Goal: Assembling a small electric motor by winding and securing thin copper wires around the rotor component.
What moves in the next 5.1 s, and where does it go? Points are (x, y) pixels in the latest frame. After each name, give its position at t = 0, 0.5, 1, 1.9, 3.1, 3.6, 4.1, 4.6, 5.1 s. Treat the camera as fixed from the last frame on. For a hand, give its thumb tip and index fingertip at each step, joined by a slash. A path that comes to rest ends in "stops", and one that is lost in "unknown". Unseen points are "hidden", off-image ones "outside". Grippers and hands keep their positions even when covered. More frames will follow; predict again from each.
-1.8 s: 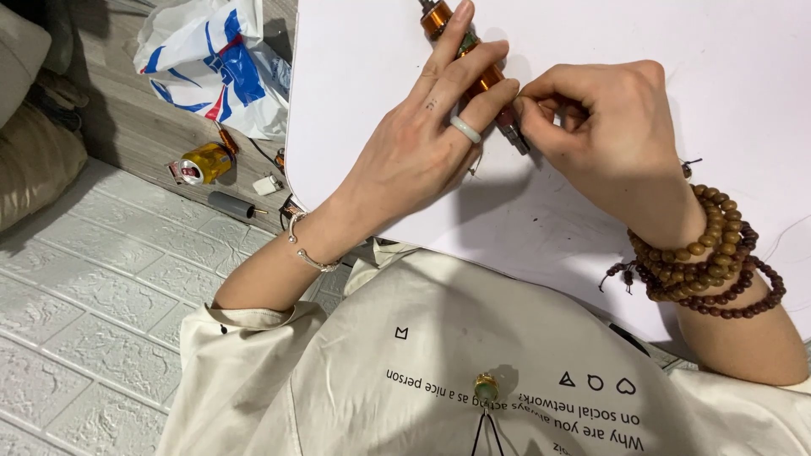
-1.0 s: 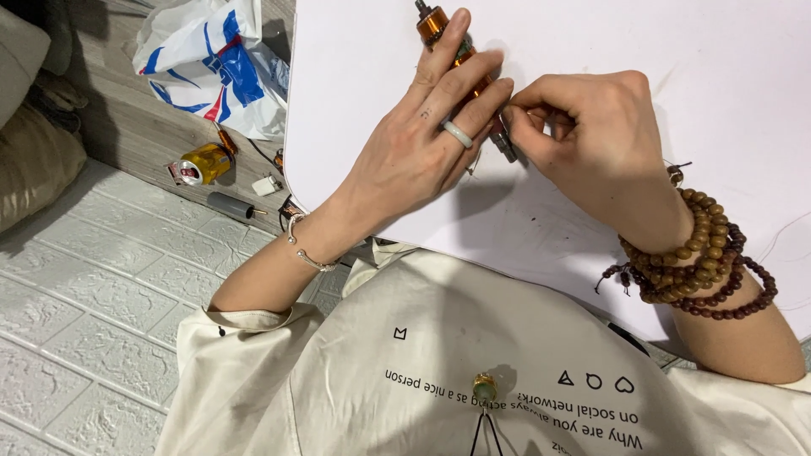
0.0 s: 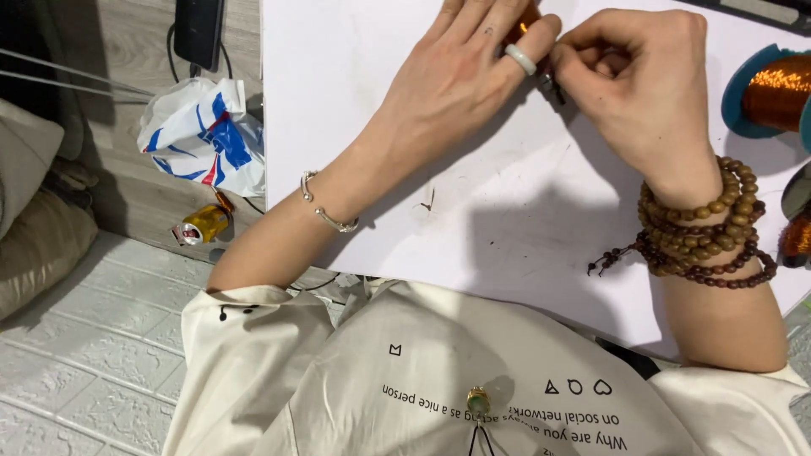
copper-wound motor rotor: (523, 28) (514, 24) (506, 23) (501, 32) (493, 42) (493, 44) stops
left hand: (529, 58)/(543, 24) (521, 61)/outside (504, 68)/outside (508, 80)/(533, 12) (503, 86)/(528, 29) (501, 89)/(528, 29) (500, 91)/(525, 35) stops
right hand: (558, 49)/(557, 50) (557, 46)/(552, 48) (553, 47)/(549, 49) (541, 57)/(542, 60) (534, 65)/(533, 67) (533, 66)/(532, 68) stops

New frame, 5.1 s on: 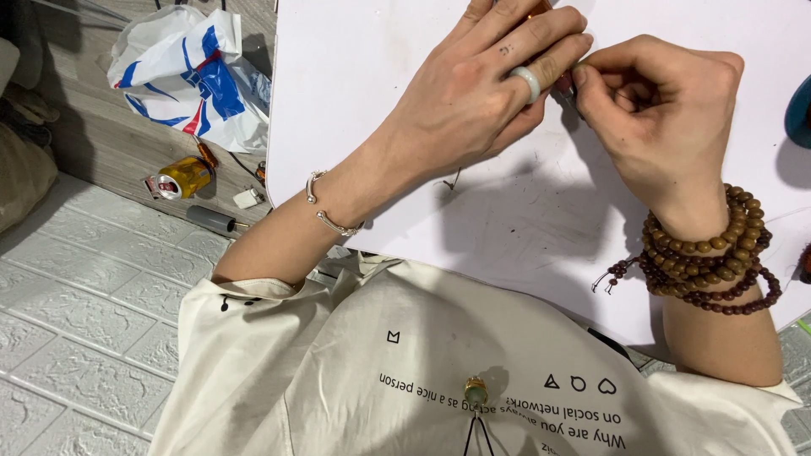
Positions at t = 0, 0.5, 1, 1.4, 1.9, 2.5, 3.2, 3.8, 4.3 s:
copper-wound motor rotor: (542, 38) (540, 39) (527, 42) (523, 44) (525, 45) (522, 45) (515, 49) (506, 52) (506, 56)
left hand: (545, 88)/(584, 32) (551, 83)/(580, 40) (540, 92)/(565, 55) (546, 91)/(559, 66) (552, 96)/(556, 74) (528, 101)/(558, 63) (520, 99)/(553, 64) (517, 103)/(548, 60) (514, 104)/(547, 64)
right hand: (582, 69)/(582, 73) (580, 70)/(581, 70) (572, 80)/(571, 78) (567, 83)/(566, 82) (564, 85)/(563, 84) (562, 88)/(558, 85) (556, 90)/(551, 86) (552, 97)/(549, 90) (548, 97)/(547, 93)

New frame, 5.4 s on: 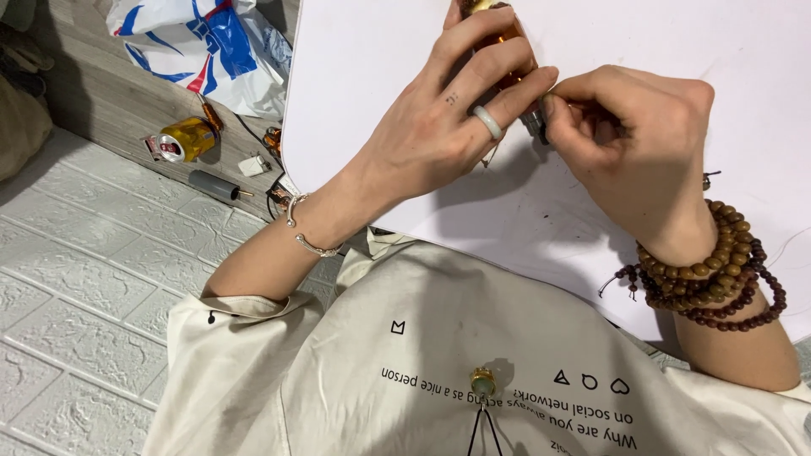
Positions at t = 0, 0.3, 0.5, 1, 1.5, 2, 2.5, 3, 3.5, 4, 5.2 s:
copper-wound motor rotor: (504, 53) (506, 54) (502, 56) (499, 61) (491, 72) (490, 83) (551, 26) (543, 17) (538, 19) (533, 20) (527, 32)
left hand: (527, 92)/(552, 67) (527, 98)/(549, 72) (518, 96)/(539, 75) (511, 105)/(533, 83) (499, 120)/(533, 87) (505, 121)/(532, 86) (562, 82)/(605, 33) (554, 71)/(594, 20) (564, 77)/(588, 15) (557, 75)/(580, 29) (546, 87)/(571, 45)
right hand: (556, 98)/(554, 97) (553, 99)/(552, 95) (552, 100)/(550, 99) (544, 101)/(535, 104) (539, 107)/(535, 113) (544, 115)/(542, 111) (608, 69)/(602, 69) (598, 67)/(595, 59) (591, 67)/(591, 62) (588, 76)/(589, 67) (572, 85)/(574, 78)

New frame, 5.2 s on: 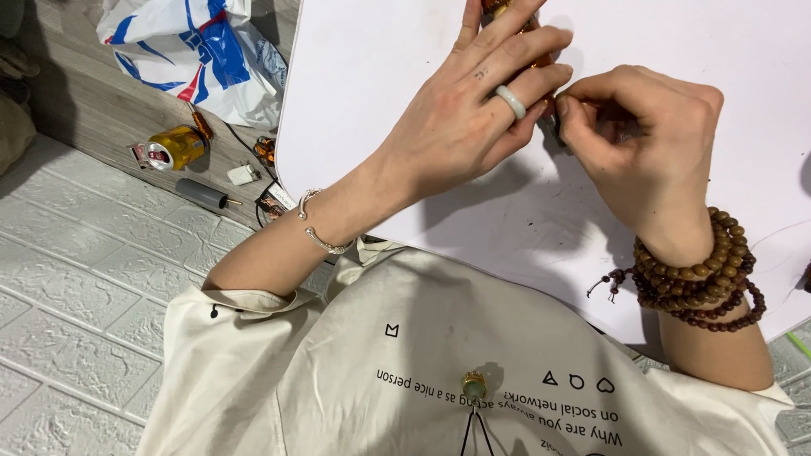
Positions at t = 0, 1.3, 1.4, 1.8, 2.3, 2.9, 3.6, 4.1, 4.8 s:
copper-wound motor rotor: (526, 53) (514, 70) (512, 70) (500, 73) (503, 78) (502, 78) (499, 78) (488, 81) (473, 91)
left hand: (543, 105)/(567, 67) (515, 108)/(557, 71) (517, 113)/(549, 78) (492, 119)/(541, 90) (506, 123)/(534, 95) (507, 124)/(534, 93) (508, 116)/(527, 94) (509, 123)/(525, 99) (490, 132)/(503, 111)
right hand: (567, 104)/(570, 98) (558, 109)/(553, 114) (555, 111)/(550, 111) (545, 118)/(538, 117) (537, 122)/(532, 123) (537, 126)/(531, 126) (534, 127)/(526, 126) (526, 128)/(523, 127) (520, 132)/(519, 125)

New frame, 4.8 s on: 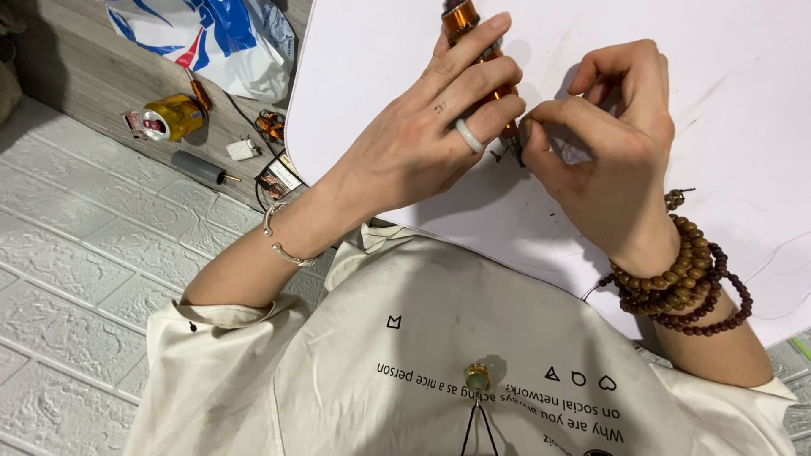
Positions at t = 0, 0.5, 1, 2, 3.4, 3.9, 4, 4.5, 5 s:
copper-wound motor rotor: (485, 76) (482, 77) (478, 84) (471, 87) (458, 87) (461, 88) (460, 88) (457, 92) (451, 94)
left hand: (502, 121)/(518, 99) (497, 123)/(526, 98) (485, 118)/(515, 109) (483, 137)/(511, 110) (480, 132)/(489, 117) (473, 138)/(491, 121) (475, 136)/(491, 121) (473, 142)/(479, 123) (475, 138)/(483, 116)
right hand: (534, 122)/(534, 116) (527, 126)/(528, 121) (514, 133)/(513, 125) (509, 138)/(510, 131) (501, 144)/(494, 139) (504, 142)/(502, 139) (505, 140)/(501, 137) (497, 140)/(497, 143) (494, 138)/(491, 140)

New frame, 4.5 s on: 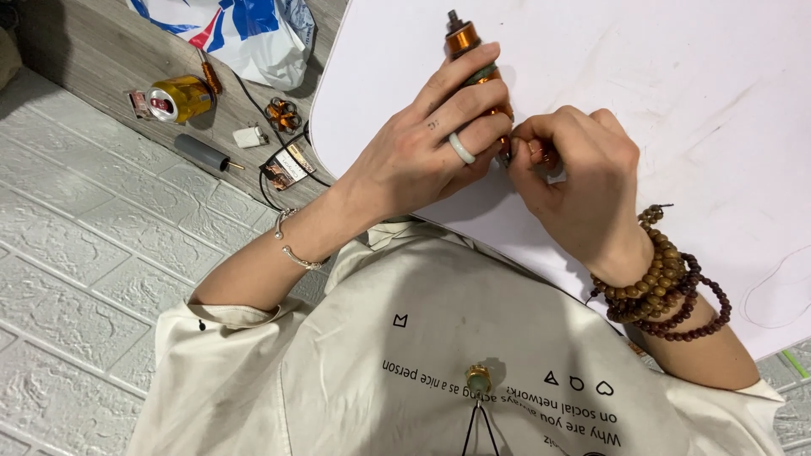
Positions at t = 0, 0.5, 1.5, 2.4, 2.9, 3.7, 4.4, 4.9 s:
copper-wound motor rotor: (483, 89) (476, 91) (470, 96) (466, 100) (459, 115) (570, 35) outside outside
left hand: (494, 141)/(505, 122) (496, 138)/(509, 115) (495, 143)/(501, 129) (473, 141)/(496, 130) (473, 151)/(509, 119) (565, 93)/(606, 56) (651, 48)/(688, 6) (613, 46)/(656, 20)
right hand: (520, 141)/(521, 143) (517, 138)/(515, 140) (510, 139)/(510, 148) (512, 141)/(508, 147) (515, 141)/(511, 144) (616, 87)/(618, 94) (668, 47)/(674, 47) (658, 49)/(661, 53)

